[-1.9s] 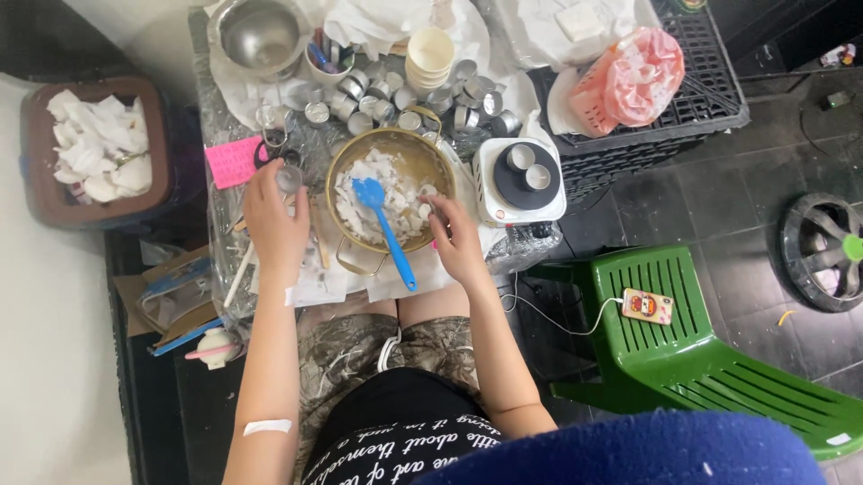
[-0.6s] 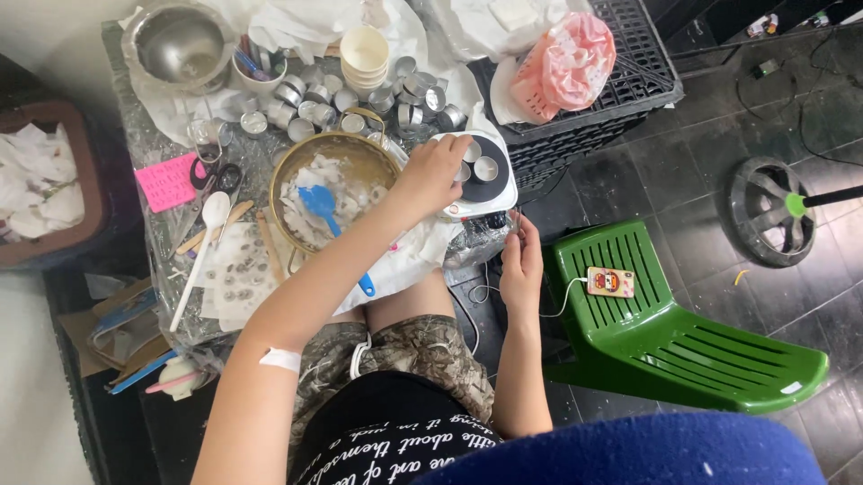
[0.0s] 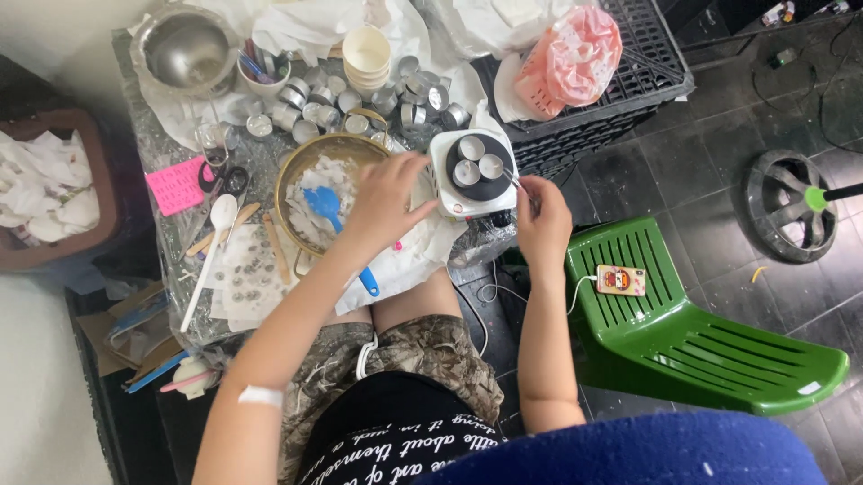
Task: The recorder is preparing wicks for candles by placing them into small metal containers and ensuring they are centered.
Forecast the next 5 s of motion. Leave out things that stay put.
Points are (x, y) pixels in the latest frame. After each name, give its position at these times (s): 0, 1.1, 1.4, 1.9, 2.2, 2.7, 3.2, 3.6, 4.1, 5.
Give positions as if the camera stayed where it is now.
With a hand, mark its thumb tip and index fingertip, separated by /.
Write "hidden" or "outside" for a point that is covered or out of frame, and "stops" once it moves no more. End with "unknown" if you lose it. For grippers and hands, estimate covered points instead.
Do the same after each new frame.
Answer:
metal tweezers: (514, 181) (487, 152) (497, 150) (482, 162) (485, 163) (488, 161) (487, 157) (417, 192) (318, 241) hidden
left hand: (437, 204)/(425, 159) (354, 237)/(340, 213) (353, 237)/(338, 212) (353, 238)/(339, 213) (354, 238)/(339, 214) (353, 238)/(339, 214) (353, 238)/(339, 216) (351, 238)/(338, 219) (324, 247)/(322, 243) (279, 236)/(270, 235)
right hand: (521, 189)/(525, 181) (494, 159)/(488, 151) (500, 157)/(497, 155) (483, 170)/(482, 163) (494, 163)/(490, 160) (493, 165)/(490, 159) (499, 160)/(496, 153) (473, 168)/(463, 152) (340, 252)/(339, 244) (428, 244)/(429, 231)

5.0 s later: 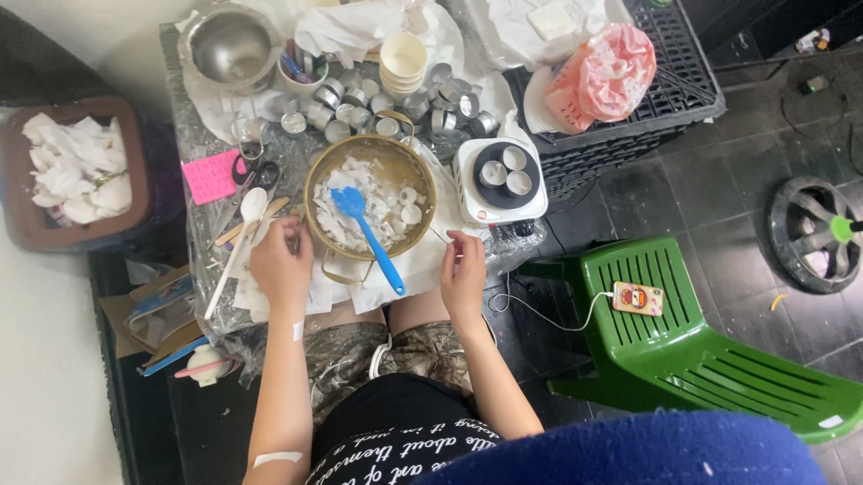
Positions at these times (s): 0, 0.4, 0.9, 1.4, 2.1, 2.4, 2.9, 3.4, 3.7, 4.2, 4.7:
thin metal pick: (440, 236) (496, 230) (543, 142) (529, 144) (522, 153) (520, 155) (524, 158) (527, 158) (520, 156) (529, 150) (523, 149)
left hand: (305, 229)/(296, 226) (304, 231)/(294, 221) (277, 228)/(281, 223) stops
right hand: (450, 246)/(452, 233) (502, 235)/(489, 249) (574, 129)/(573, 133) (545, 132)/(549, 132) (543, 137)/(543, 138) (537, 139)/(540, 139) (543, 144)/(544, 144) (542, 143)/(546, 145) (536, 141)/(539, 142) (542, 139)/(547, 139) (535, 139)/(537, 138)

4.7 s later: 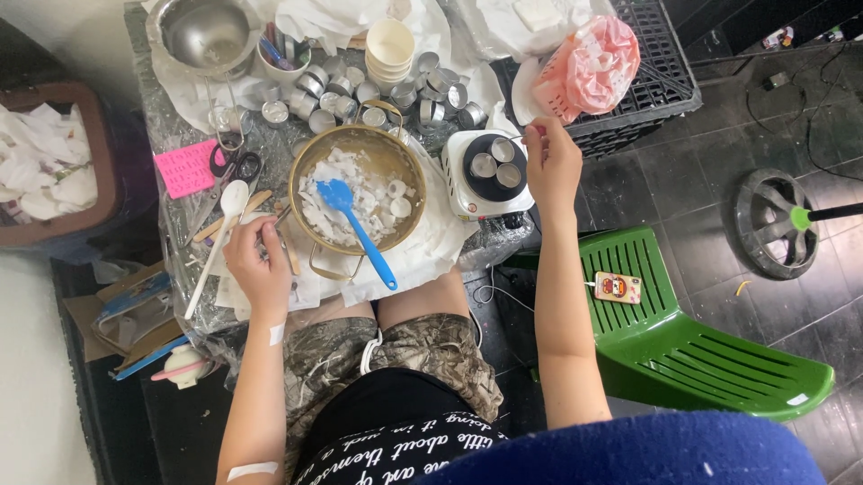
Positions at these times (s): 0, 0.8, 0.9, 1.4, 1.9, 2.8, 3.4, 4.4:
thin metal pick: (516, 139) (535, 162) (534, 163) (529, 166) (522, 169) (525, 168) (510, 166) (490, 166)
right hand: (528, 128)/(530, 128) (550, 149)/(549, 153) (549, 152)/(547, 154) (553, 155)/(549, 156) (543, 164)/(541, 166) (548, 163)/(546, 165) (536, 161)/(533, 161) (508, 158)/(508, 158)

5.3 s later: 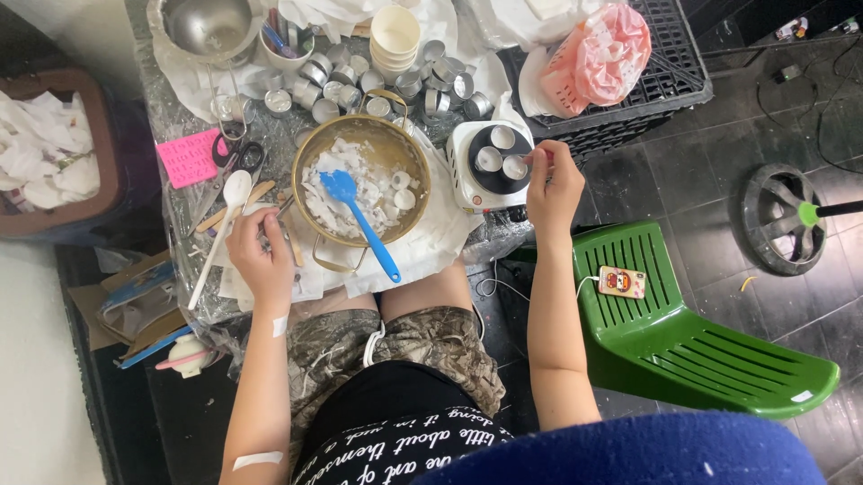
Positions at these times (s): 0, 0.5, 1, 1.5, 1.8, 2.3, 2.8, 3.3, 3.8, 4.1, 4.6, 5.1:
thin metal pick: (518, 159) (502, 157) (496, 158) (497, 159) (508, 164) (502, 163) (500, 162) (500, 161) (500, 158) (516, 156) stops
right hand: (538, 149)/(535, 148) (523, 150)/(522, 149) (520, 149)/(519, 149) (519, 151)/(519, 151) (528, 153)/(526, 155) (523, 153)/(521, 155) (524, 150)/(523, 153) (526, 147)/(523, 150) (527, 144)/(524, 147) (539, 144)/(537, 145) (529, 145)/(528, 144) (530, 144)/(530, 146)

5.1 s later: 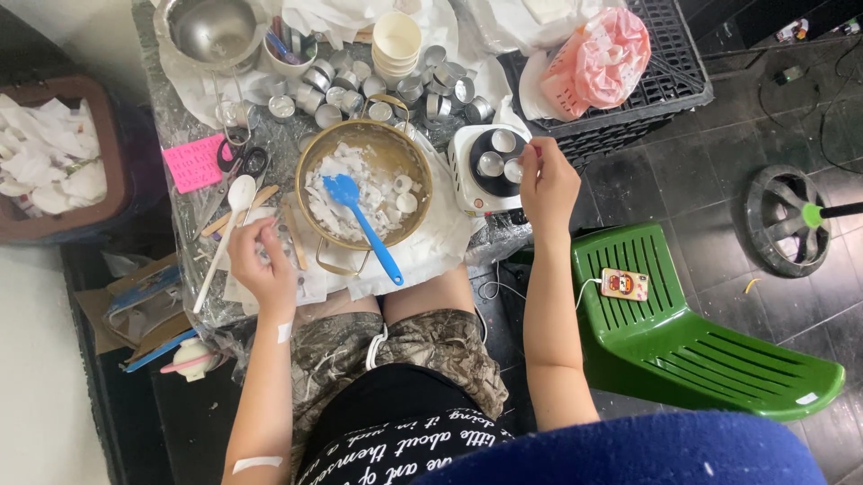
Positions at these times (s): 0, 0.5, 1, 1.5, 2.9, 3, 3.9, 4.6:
metal tweezers: (280, 220) (373, 205) (370, 219) (358, 237) (303, 218) stops
thin metal pick: (511, 160) (510, 168) (509, 169) (512, 167) (529, 176) (526, 173) (535, 171) (529, 169)
brass pot of wax chunks: (363, 185) (363, 185) (363, 185) (365, 191) (354, 202) stops
blue silicone spatula: (363, 224) (363, 224) (363, 224) (364, 229) (335, 235) stops
left hand: (269, 230)/(271, 224) (359, 207)/(362, 206) (354, 224)/(355, 222) (344, 245)/(346, 242) (284, 222)/(290, 219) stops
right hand: (528, 146)/(528, 149) (532, 155)/(530, 156) (530, 157)/(530, 159) (531, 152)/(531, 154) (555, 165)/(552, 168) stops

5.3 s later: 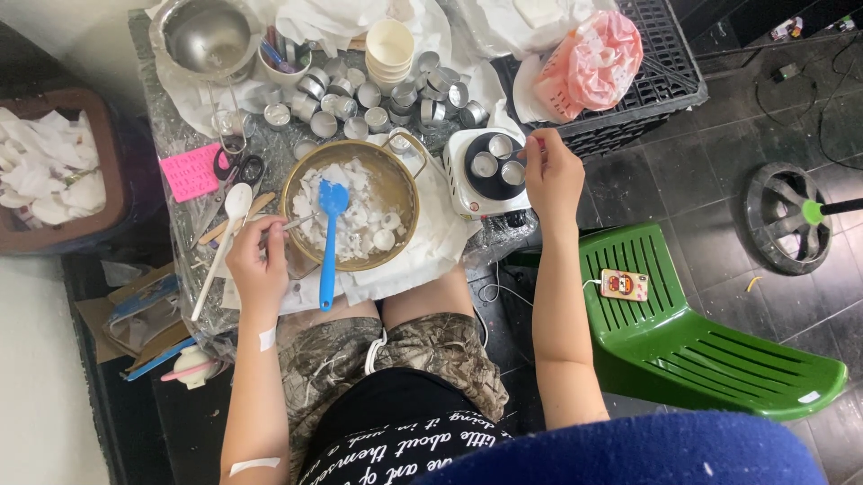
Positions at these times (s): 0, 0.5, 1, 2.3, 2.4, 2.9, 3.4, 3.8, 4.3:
thin metal pick: (515, 150) (514, 149) (519, 149) (525, 150) (537, 158) (520, 160) (494, 162) (538, 165) (531, 163)
right hand: (530, 137)/(530, 139) (529, 136)/(531, 137) (535, 137)/(537, 139) (543, 141)/(544, 143) (551, 141)/(552, 144) (542, 150)/(540, 152) (516, 157)/(517, 156) (559, 152)/(556, 157) (551, 154)/(550, 158)

